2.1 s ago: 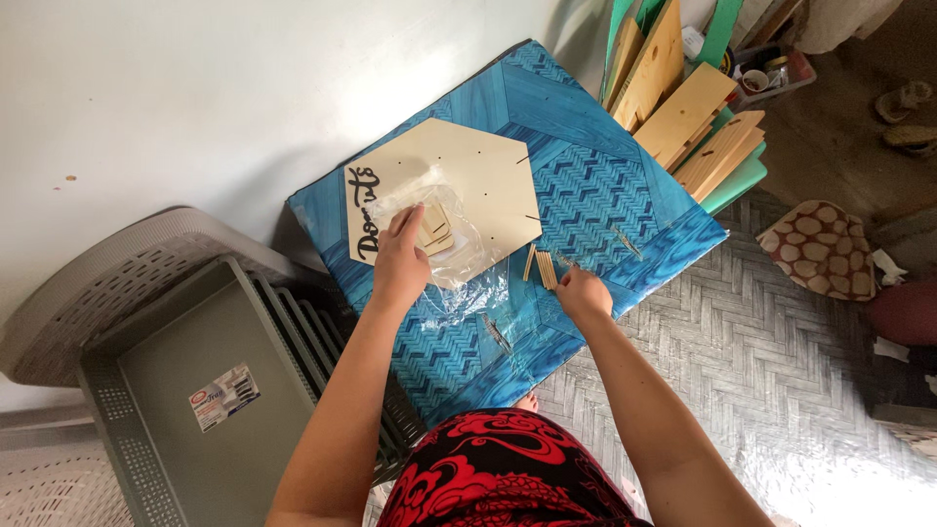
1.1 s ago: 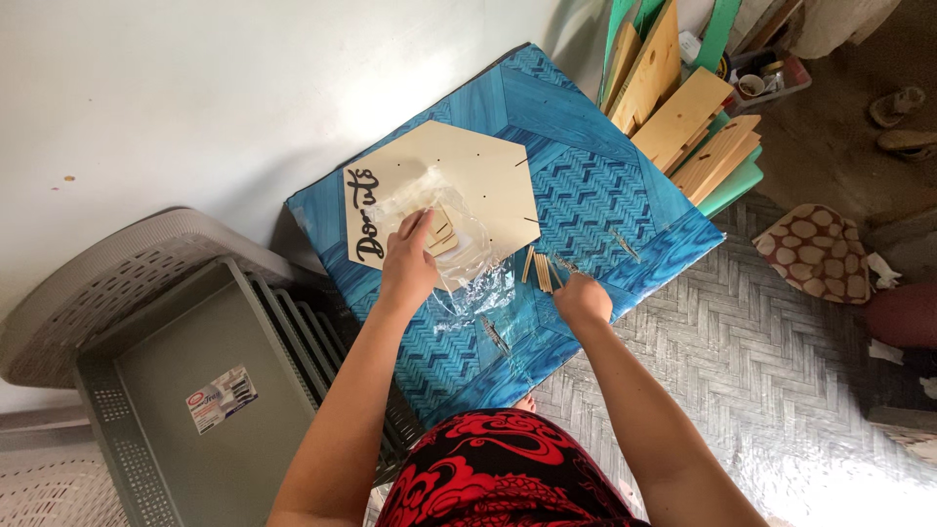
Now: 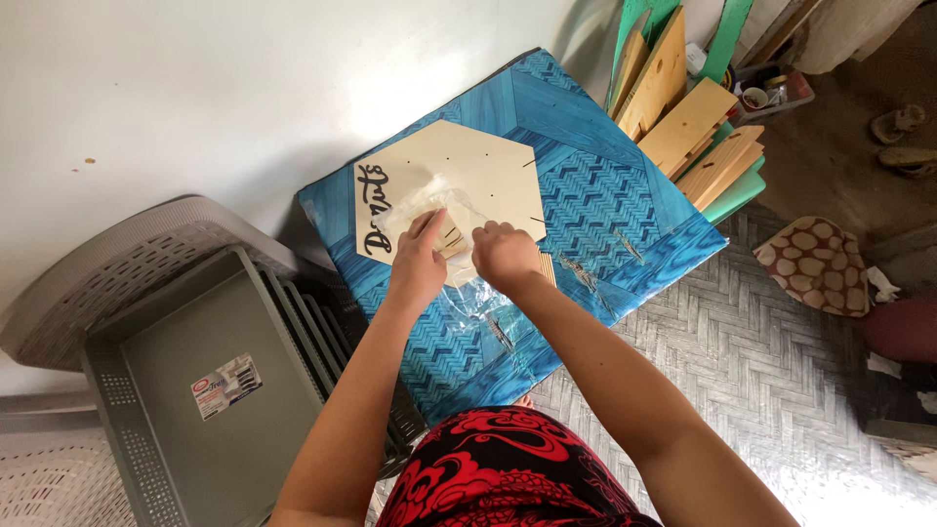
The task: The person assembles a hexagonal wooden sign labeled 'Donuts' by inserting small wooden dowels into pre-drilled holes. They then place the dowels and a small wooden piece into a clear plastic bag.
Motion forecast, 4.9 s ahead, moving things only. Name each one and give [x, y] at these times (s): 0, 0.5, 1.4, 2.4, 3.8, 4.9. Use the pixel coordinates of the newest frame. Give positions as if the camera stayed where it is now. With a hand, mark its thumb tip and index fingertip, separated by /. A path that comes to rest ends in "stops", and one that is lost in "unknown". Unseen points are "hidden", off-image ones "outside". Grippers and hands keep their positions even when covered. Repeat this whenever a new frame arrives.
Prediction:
small wooden dowel: hidden hidden [554, 270] [561, 265] [475, 237] hidden
right hand: [479, 245]/[484, 245] [554, 244]/[557, 245] [566, 289]/[572, 284] [562, 281]/[566, 284] [486, 242]/[494, 243] [573, 280]/[576, 282]

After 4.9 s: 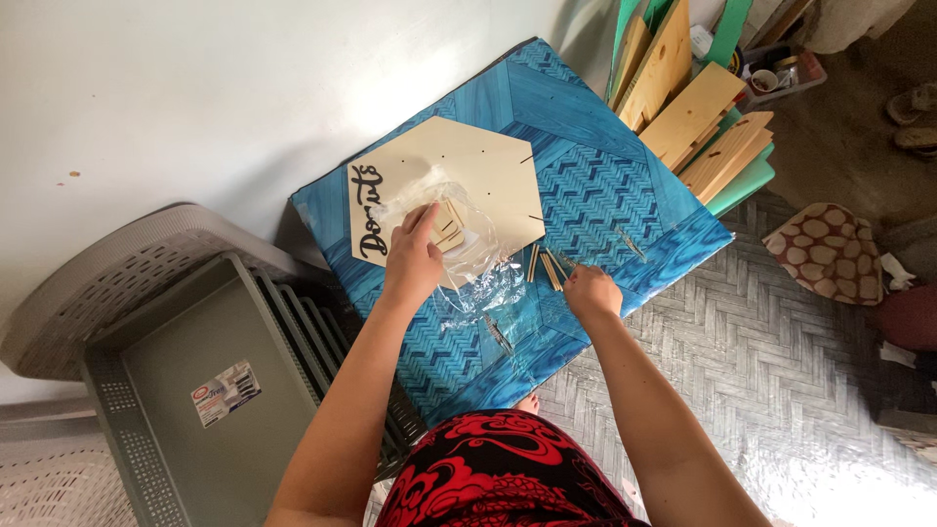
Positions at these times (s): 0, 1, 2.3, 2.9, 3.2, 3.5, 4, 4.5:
small wooden dowel: [558, 265] [479, 242] hidden hidden hidden hidden hidden hidden
small wooden dowel: [552, 271] [552, 271] [552, 271] [547, 274] [549, 276] [553, 254] [477, 251] [466, 247]
right hand: [570, 279]/[574, 281] [497, 258]/[505, 257] [553, 288]/[561, 287] [564, 292]/[566, 289] [567, 294]/[570, 294] [563, 271]/[568, 272] [498, 262]/[502, 260] [479, 246]/[485, 246]

